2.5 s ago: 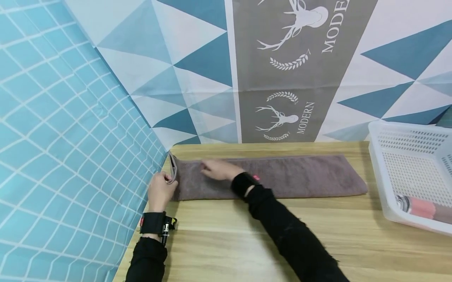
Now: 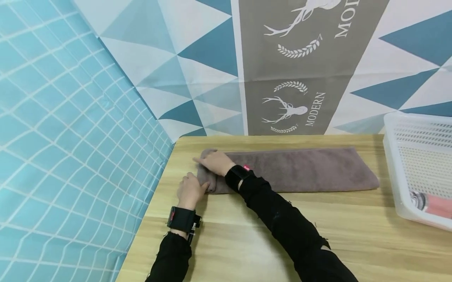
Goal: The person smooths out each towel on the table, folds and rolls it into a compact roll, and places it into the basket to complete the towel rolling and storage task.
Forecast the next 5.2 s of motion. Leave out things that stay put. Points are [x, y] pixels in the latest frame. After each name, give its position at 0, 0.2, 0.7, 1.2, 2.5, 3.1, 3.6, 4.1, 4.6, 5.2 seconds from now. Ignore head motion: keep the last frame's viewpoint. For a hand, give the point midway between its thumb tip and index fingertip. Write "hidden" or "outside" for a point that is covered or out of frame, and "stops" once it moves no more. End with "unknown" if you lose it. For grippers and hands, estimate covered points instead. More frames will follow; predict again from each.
gray-brown towel: [286, 170] [287, 171] [292, 170] [293, 170] [303, 169] [291, 177] [284, 179] [283, 178] [289, 184] [290, 189]
left hand: [198, 183] [198, 186] [220, 178] [219, 175] [261, 196] [241, 197] [254, 197] [257, 193] [266, 208] [273, 203]
right hand: [195, 161] [193, 165] [214, 157] [216, 163] [239, 159] [239, 191] [260, 199] [273, 195] [283, 197] [294, 198]

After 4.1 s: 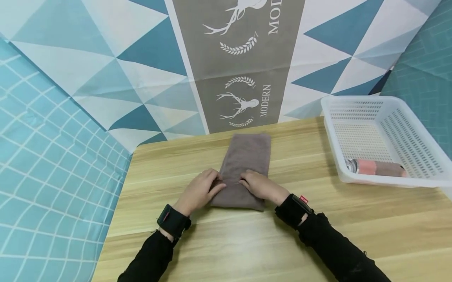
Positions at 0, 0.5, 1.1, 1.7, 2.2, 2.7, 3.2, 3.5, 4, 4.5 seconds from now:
gray-brown towel: [244, 168] [249, 173] [251, 177] [247, 181] [251, 190] [249, 186] [248, 195] [249, 198] [255, 191] [250, 185]
left hand: [221, 187] [231, 199] [237, 193] [235, 198] [234, 192] [237, 200] [236, 193] [233, 190] [240, 193] [237, 189]
right hand: [237, 186] [245, 185] [256, 186] [251, 201] [256, 191] [255, 189] [257, 200] [256, 194] [256, 180] [250, 185]

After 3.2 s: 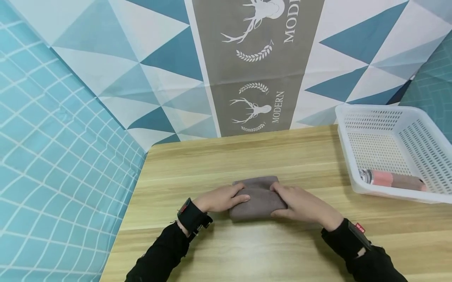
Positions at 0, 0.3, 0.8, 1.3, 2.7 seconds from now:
gray-brown towel: [257, 199] [258, 202] [264, 196] [260, 189] [406, 129]
left hand: [246, 197] [243, 194] [250, 196] [246, 193] [382, 130]
right hand: [267, 204] [265, 198] [266, 184] [260, 189] [422, 128]

